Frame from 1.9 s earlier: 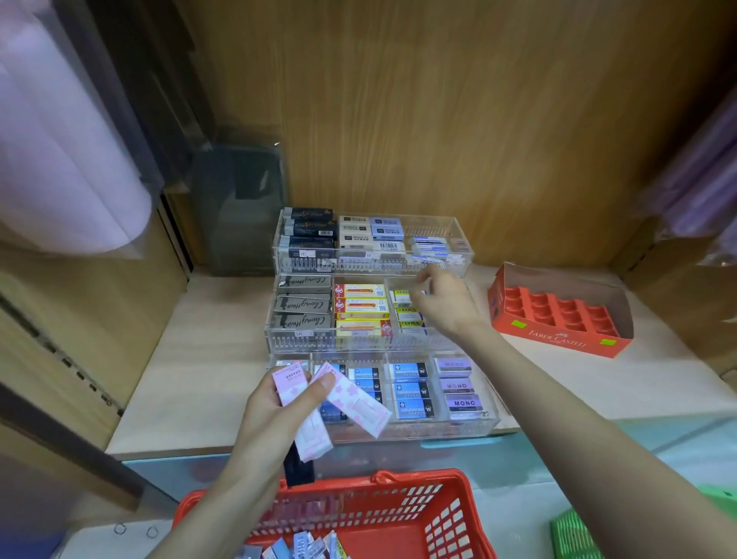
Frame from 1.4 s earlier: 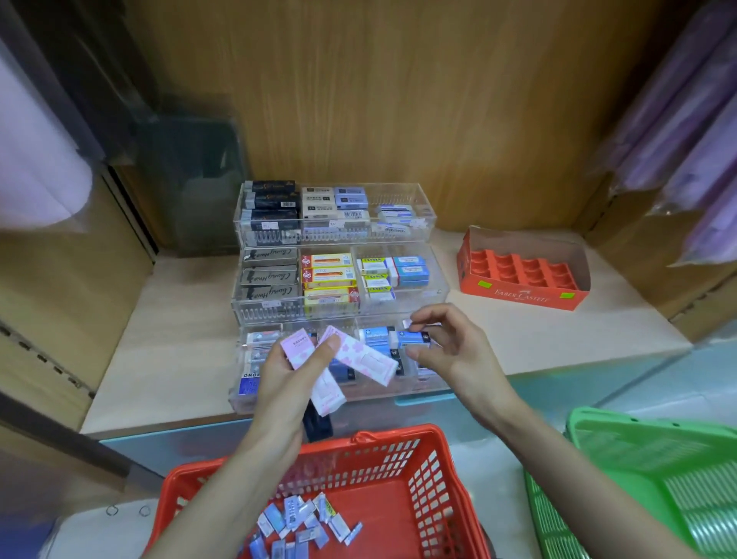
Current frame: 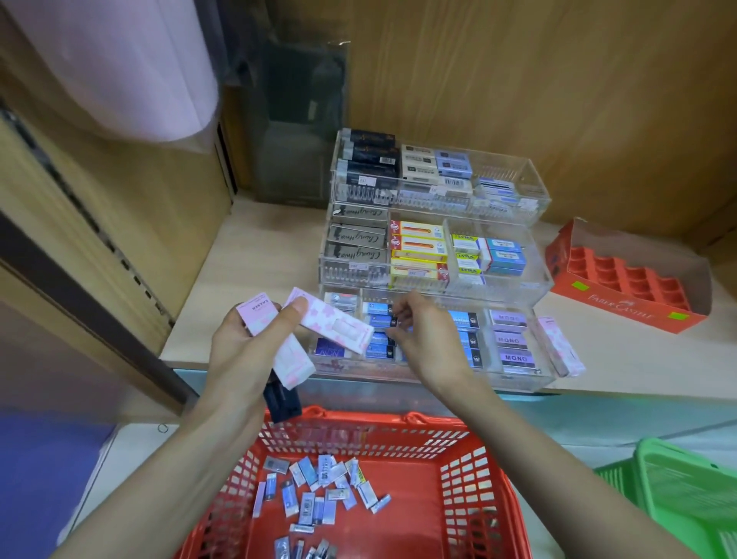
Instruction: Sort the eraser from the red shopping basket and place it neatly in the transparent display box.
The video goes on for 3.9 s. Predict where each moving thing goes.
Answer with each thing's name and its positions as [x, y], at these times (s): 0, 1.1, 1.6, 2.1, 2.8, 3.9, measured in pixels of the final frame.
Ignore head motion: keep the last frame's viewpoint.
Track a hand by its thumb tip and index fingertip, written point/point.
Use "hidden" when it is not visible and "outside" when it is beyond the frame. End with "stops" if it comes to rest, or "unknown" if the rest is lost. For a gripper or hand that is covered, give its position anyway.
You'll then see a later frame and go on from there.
pink patterned long eraser: [330, 322] [539, 317] [562, 331] [580, 341] stops
pink patterned long eraser: [276, 340] [401, 367] [475, 378] [496, 362] [584, 328] [617, 337]
large dark navy eraser: [281, 398] [381, 420] [422, 428] [439, 427] [480, 392] [414, 309]
left hand: [299, 295]/[285, 309] [367, 307]/[387, 333] [441, 338]/[447, 355] [465, 338]/[460, 355] [467, 372]/[474, 353] [375, 302]/[380, 285]
right hand: [391, 328]/[392, 316] [535, 334]/[550, 324] [566, 337]/[575, 349] [472, 393]/[482, 348] [580, 336]/[586, 341] [426, 328]/[430, 291]

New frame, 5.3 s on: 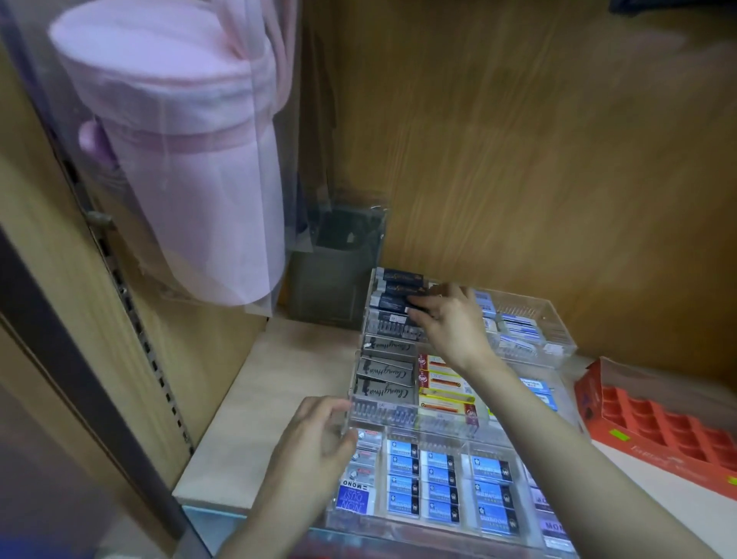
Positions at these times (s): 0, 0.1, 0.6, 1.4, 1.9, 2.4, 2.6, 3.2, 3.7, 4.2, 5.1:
left hand: [353, 425]/[357, 407] [358, 431]/[361, 412] [349, 427]/[359, 414] outside outside outside outside outside outside outside outside
right hand: [412, 304]/[410, 292] [415, 304]/[407, 293] [379, 312]/[387, 278] outside outside outside outside outside outside outside outside

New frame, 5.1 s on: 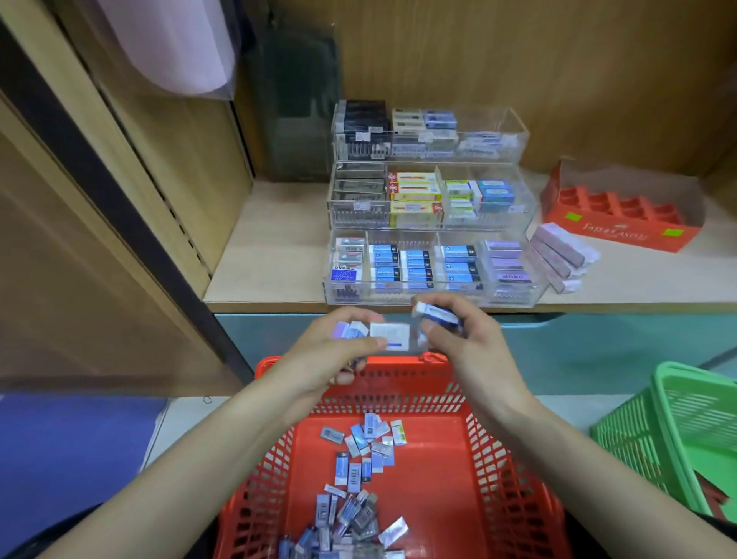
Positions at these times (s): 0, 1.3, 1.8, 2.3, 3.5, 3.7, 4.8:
small blue eraser with black band: [436, 315] [423, 302] [431, 291] [403, 266] hidden hidden hidden
small blue eraser with black band: [424, 335] [411, 327] [386, 305] [322, 241] [395, 272] [387, 275] [395, 278]
blue and white MONO eraser: [390, 335] [404, 342] [380, 319] [318, 254] [329, 259] stops
small light blue eraser: [356, 331] [370, 330] [347, 311] [283, 254] [302, 268] stops
purple MONO eraser: [341, 331] [353, 330] [332, 312] [270, 259] [289, 269] stops
left hand: [386, 342]/[384, 324] [407, 335]/[403, 317] [381, 309]/[376, 299] [317, 247]/[314, 236] [332, 264]/[331, 250] stops
right hand: [418, 322]/[411, 303] [415, 311]/[420, 300] [437, 305]/[448, 288] [392, 274]/[399, 264] [403, 275]/[402, 264] [392, 282]/[393, 269] [397, 282]/[380, 277]

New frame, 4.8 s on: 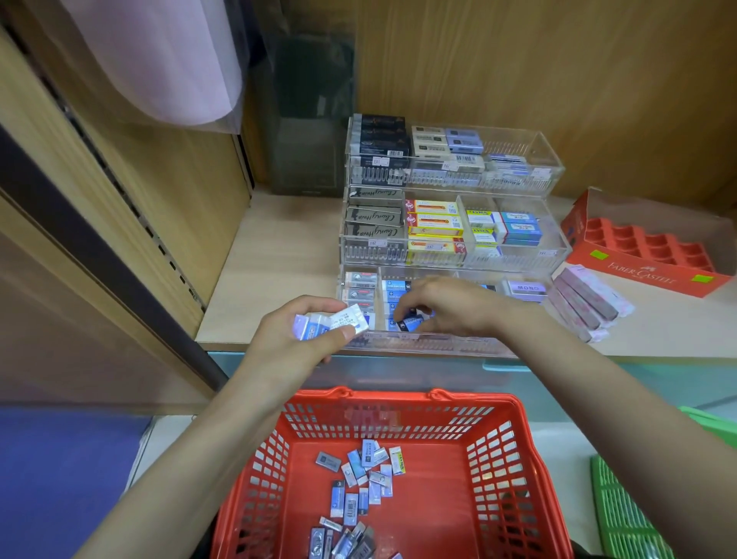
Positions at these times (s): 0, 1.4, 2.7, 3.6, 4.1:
blue and white MONO eraser: [349, 319] [351, 322] [393, 340] [355, 313] [355, 313]
small light blue eraser: [317, 326] [318, 330] [330, 328] [313, 326] [381, 323]
purple MONO eraser: [302, 326] [303, 328] [315, 327] [292, 344] [348, 356]
left hand: [353, 324]/[350, 306] [354, 327]/[351, 308] [371, 335]/[361, 316] [311, 303]/[325, 297] [378, 324]/[385, 297]
right hand: [412, 327]/[393, 319] [406, 327]/[408, 317] [405, 332]/[404, 323] [383, 296]/[373, 278] [378, 338]/[387, 329]

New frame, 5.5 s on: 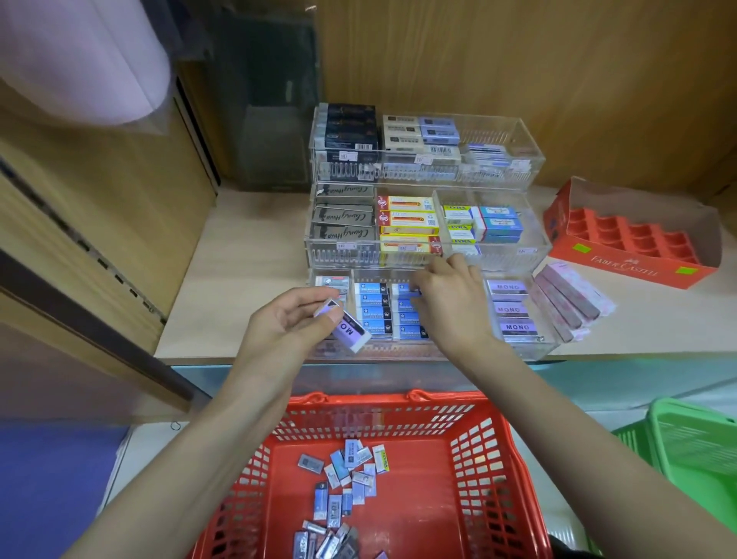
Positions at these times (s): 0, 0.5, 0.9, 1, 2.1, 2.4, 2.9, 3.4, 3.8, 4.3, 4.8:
purple MONO eraser: [344, 326] [381, 325] [449, 370] [450, 375] [509, 306] stops
small pale grey wrapped eraser: hidden hidden hidden hidden hidden hidden hidden [370, 485] [383, 486] [392, 495] [387, 488]
yellow and white eraser: [380, 459] [380, 459] [380, 459] [380, 459] [380, 459] [380, 459] [380, 459] [384, 468] [398, 478] [407, 487] hidden
grey eraser with dark square logo: [310, 463] [310, 463] [310, 463] [310, 463] [310, 463] [310, 463] [312, 467] [314, 470] [330, 471] [330, 485] [335, 479]
left hand: [338, 311]/[341, 291] [369, 320]/[363, 310] [446, 368]/[439, 376] [433, 355]/[439, 365] [404, 369]/[414, 375] [393, 440]/[396, 450] [328, 499]/[324, 469] [342, 488]/[330, 469] [357, 496]/[345, 461] [342, 481]/[333, 477] [351, 474]/[344, 487]
right hand: [429, 310]/[422, 298] [391, 336]/[396, 306] [443, 348]/[430, 334] [440, 354]/[433, 335] [521, 310]/[505, 300] [489, 397]/[472, 387] [379, 492]/[382, 451] [369, 490]/[371, 472] [375, 490]/[381, 470] [383, 501]/[388, 479] [387, 497]/[377, 480]

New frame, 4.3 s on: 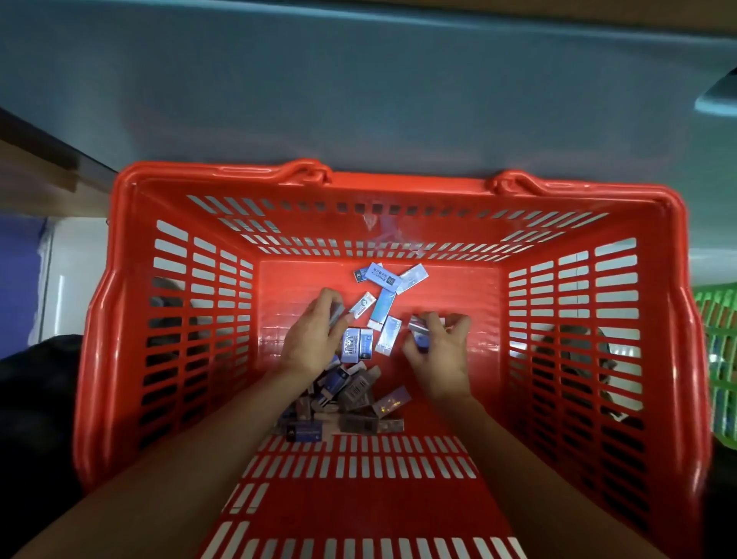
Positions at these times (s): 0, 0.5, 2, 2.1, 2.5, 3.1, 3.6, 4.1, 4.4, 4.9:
small pale grey wrapped eraser: [419, 331] [422, 330] hidden hidden hidden hidden outside hidden hidden hidden
left hand: [352, 311]/[341, 304] [368, 307]/[355, 324] unknown
right hand: [406, 336]/[414, 311] [421, 341]/[407, 318] unknown

